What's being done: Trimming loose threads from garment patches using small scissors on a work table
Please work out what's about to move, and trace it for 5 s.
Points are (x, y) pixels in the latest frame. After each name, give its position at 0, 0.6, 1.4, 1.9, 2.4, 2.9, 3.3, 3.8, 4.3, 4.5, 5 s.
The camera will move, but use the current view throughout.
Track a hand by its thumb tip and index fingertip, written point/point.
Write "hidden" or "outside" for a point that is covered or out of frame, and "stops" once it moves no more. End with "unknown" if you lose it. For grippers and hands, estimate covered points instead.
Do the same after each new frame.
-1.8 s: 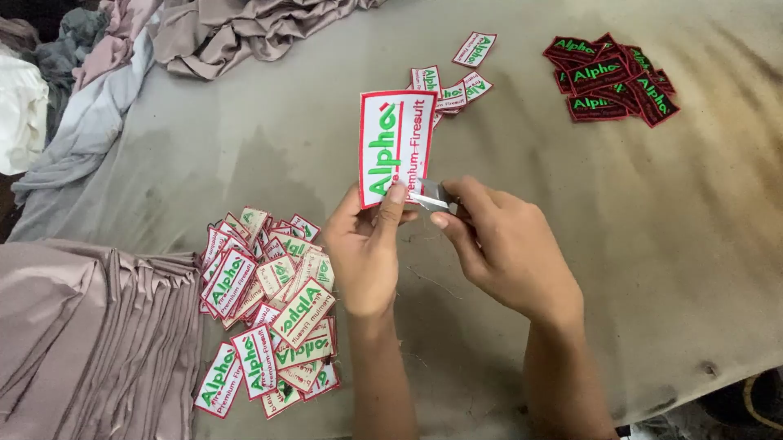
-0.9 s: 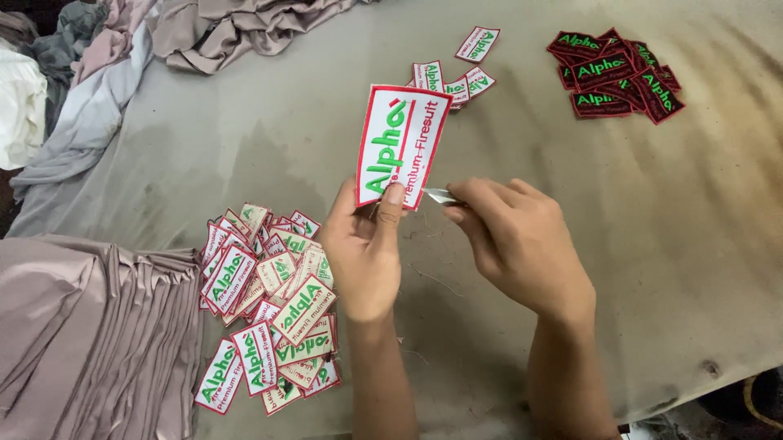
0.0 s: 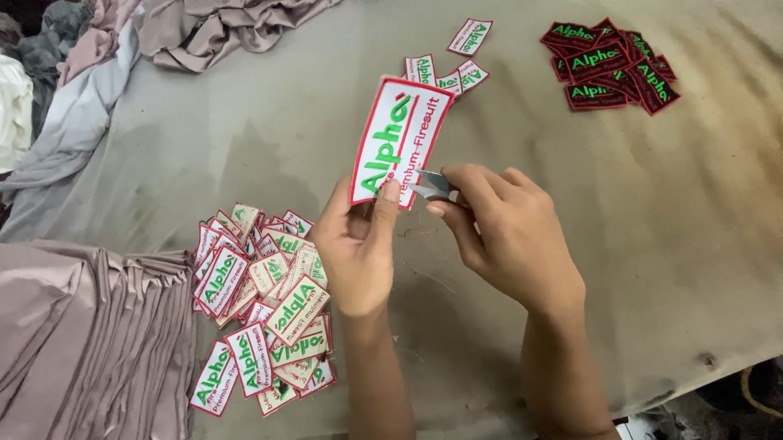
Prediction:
metal thread snips: (436, 187) (428, 190) (419, 202) (429, 189) (417, 198) (414, 200) (414, 196) (411, 199) (425, 191) stops
white Alpha patch with red border: (400, 142) (401, 155) (396, 158) (397, 162) (398, 157) (391, 160) (400, 160) (401, 154) (384, 166) (377, 169) (373, 173)
left hand: (392, 184)/(394, 179) (385, 190)/(389, 184) (388, 193)/(385, 190) (381, 196)/(378, 186) (377, 197)/(380, 185) (367, 197)/(374, 181) (375, 198)/(376, 182) (381, 198)/(383, 184) (358, 195)/(359, 172) (351, 200)/(351, 173) (358, 202)/(353, 182)
right hand: (439, 199)/(449, 190) (429, 202)/(440, 186) (425, 212)/(423, 211) (435, 203)/(436, 197) (422, 212)/(424, 199) (417, 216)/(422, 199) (417, 215)/(424, 197) (412, 220)/(419, 207) (423, 214)/(437, 203) stops

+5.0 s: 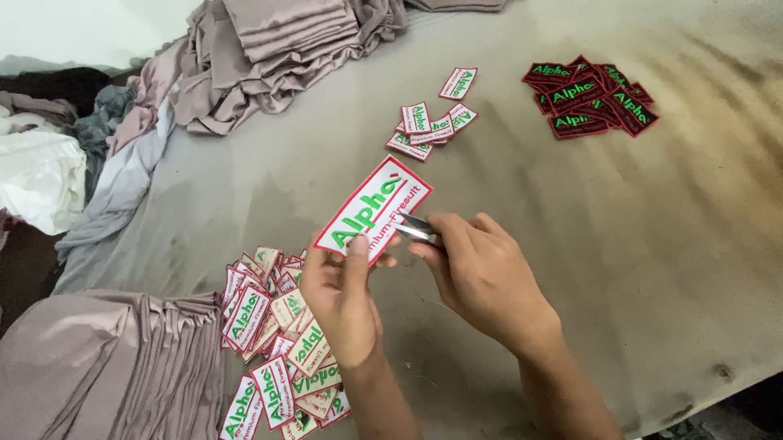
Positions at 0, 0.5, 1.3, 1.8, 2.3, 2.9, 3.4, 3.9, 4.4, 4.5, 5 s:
metal thread snips: (418, 229) (419, 232) (407, 233) (427, 228) (453, 178) (449, 208) (430, 212) (428, 212) (426, 214) stops
white Alpha patch with red border: (373, 211) (374, 217) (374, 211) (377, 213) (410, 199) (411, 206) (391, 205) stops
left hand: (361, 237)/(357, 220) (380, 239)/(360, 242) (377, 237)/(370, 236) (383, 237)/(366, 232) (404, 204)/(401, 208) (425, 213)/(427, 219) (405, 209)/(404, 215) (407, 208)/(405, 214) stops
right hand: (418, 244)/(425, 232) (415, 249)/(425, 231) (413, 250)/(428, 246) (425, 238)/(429, 236) (440, 187)/(451, 176) (440, 214)/(441, 214) (429, 220)/(430, 207) (424, 218)/(428, 211) (426, 217)/(430, 217) stops

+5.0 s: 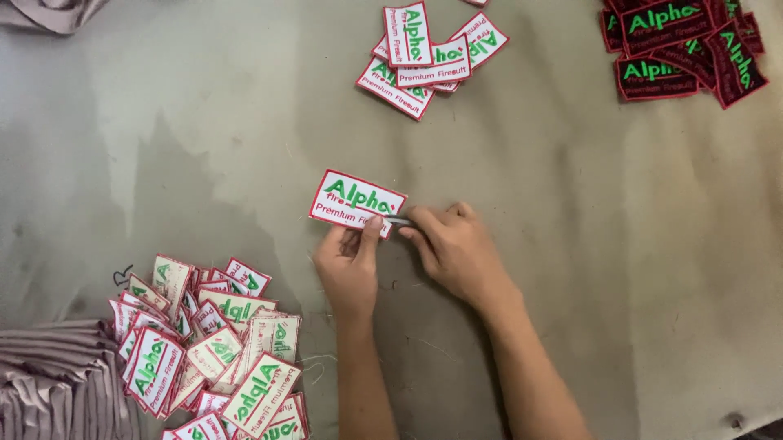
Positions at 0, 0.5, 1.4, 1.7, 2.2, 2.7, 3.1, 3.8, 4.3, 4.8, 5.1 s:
metal thread snips: (401, 221) (409, 214) (415, 209) (408, 215) (407, 215) (407, 215) (408, 216) (406, 215) stops
white Alpha patch with red border: (357, 203) (353, 204) (352, 213) (348, 221) (350, 221) (348, 220) (348, 222) (350, 223) stops
left hand: (380, 217)/(372, 212) (378, 216)/(367, 212) (383, 221)/(364, 215) (378, 222)/(353, 212) (381, 224)/(352, 212) (382, 223)/(353, 213) (385, 226)/(352, 213) (382, 227)/(353, 216) stops
right hand: (405, 230)/(409, 224) (407, 226)/(411, 213) (415, 222)/(417, 208) (409, 227)/(411, 210) (406, 226)/(410, 211) (404, 227)/(410, 211) (405, 228)/(411, 212) (405, 226)/(409, 213) (403, 227)/(405, 222) stops

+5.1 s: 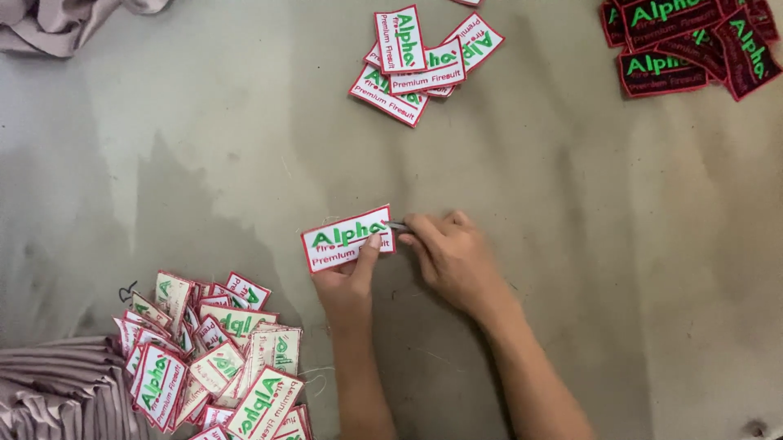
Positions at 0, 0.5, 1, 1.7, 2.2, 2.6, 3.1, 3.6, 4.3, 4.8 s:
metal thread snips: (400, 226) (402, 227) (401, 230) (395, 232) (393, 233) (394, 234) (417, 219) (450, 237) (451, 238) (465, 223)
white Alpha patch with red border: (349, 238) (346, 237) (350, 238) (342, 239) (344, 245) (345, 245) (349, 239) (386, 251) (412, 284) (410, 279)
left hand: (380, 236)/(357, 228) (378, 234)/(349, 226) (384, 238)/(355, 228) (375, 236)/(352, 227) (373, 240)/(356, 235) (371, 237)/(357, 238) (383, 238)/(357, 232) (415, 261)/(405, 250) (417, 255)/(415, 256) (416, 255)/(407, 248)
right hand: (403, 235)/(405, 231) (403, 235)/(408, 225) (397, 237)/(404, 225) (395, 242)/(399, 233) (396, 240)/(399, 236) (396, 237)/(400, 238) (415, 227)/(415, 227) (416, 243)/(417, 250) (408, 250)/(403, 238) (423, 235)/(419, 228)

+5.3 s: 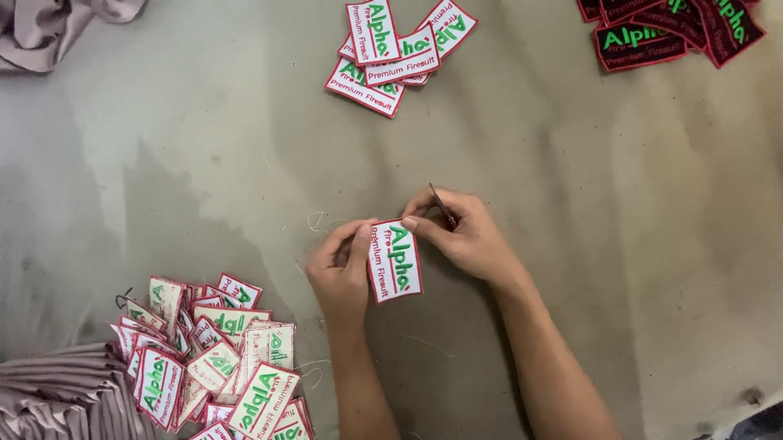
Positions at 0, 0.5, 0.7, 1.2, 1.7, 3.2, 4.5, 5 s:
metal thread snips: (444, 209) (455, 200) (461, 188) (504, 148) (484, 153) (480, 150) (444, 189) (453, 183)
white Alpha patch with red border: (394, 259) (395, 244) (411, 238) (414, 51) stops
white Alpha patch with red border: (159, 387) (159, 387) (159, 387) (159, 387) (159, 387) (213, 400) (256, 381) (256, 381)
left hand: (367, 227)/(373, 224) (317, 228)/(342, 224) (304, 226)/(310, 215) (223, 293)/(195, 288) (243, 292)/(230, 297) (111, 401)/(112, 404) (381, 219)/(356, 197) (378, 219)/(353, 196)
right hand: (405, 225)/(400, 220) (413, 211)/(410, 207) (422, 203)/(420, 202) (472, 151)/(460, 149) (452, 159)/(446, 156) (448, 157)/(443, 157) (396, 203)/(400, 200) (406, 197)/(409, 190)

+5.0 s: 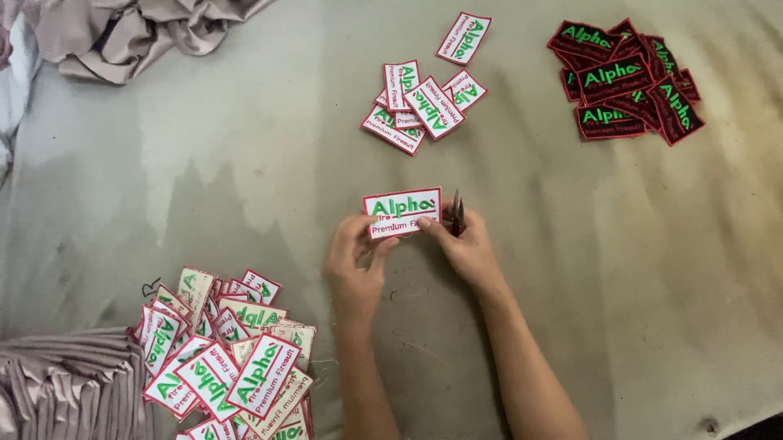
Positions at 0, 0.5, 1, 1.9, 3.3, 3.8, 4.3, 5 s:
metal thread snips: (456, 213) (458, 211) (421, 226) (372, 233) (361, 241) (362, 239) (366, 236) (362, 242)
white Alpha patch with red border: (403, 213) (402, 211) (383, 211) (362, 211) (368, 206) (379, 218) (391, 229) (385, 231)
left hand: (392, 235)/(373, 213) (379, 234)/(376, 234) (352, 228)/(356, 232) (330, 232)/(335, 235) (326, 235)/(333, 234) (334, 236)/(342, 236) (332, 232)/(343, 232) (328, 236)/(337, 235)
right hand: (417, 220)/(418, 215) (417, 218)/(417, 213) (405, 232)/(426, 207) (376, 250)/(386, 232) (372, 254)/(381, 250) (373, 252)/(379, 249) (376, 248)/(381, 244) (374, 250)/(372, 235)

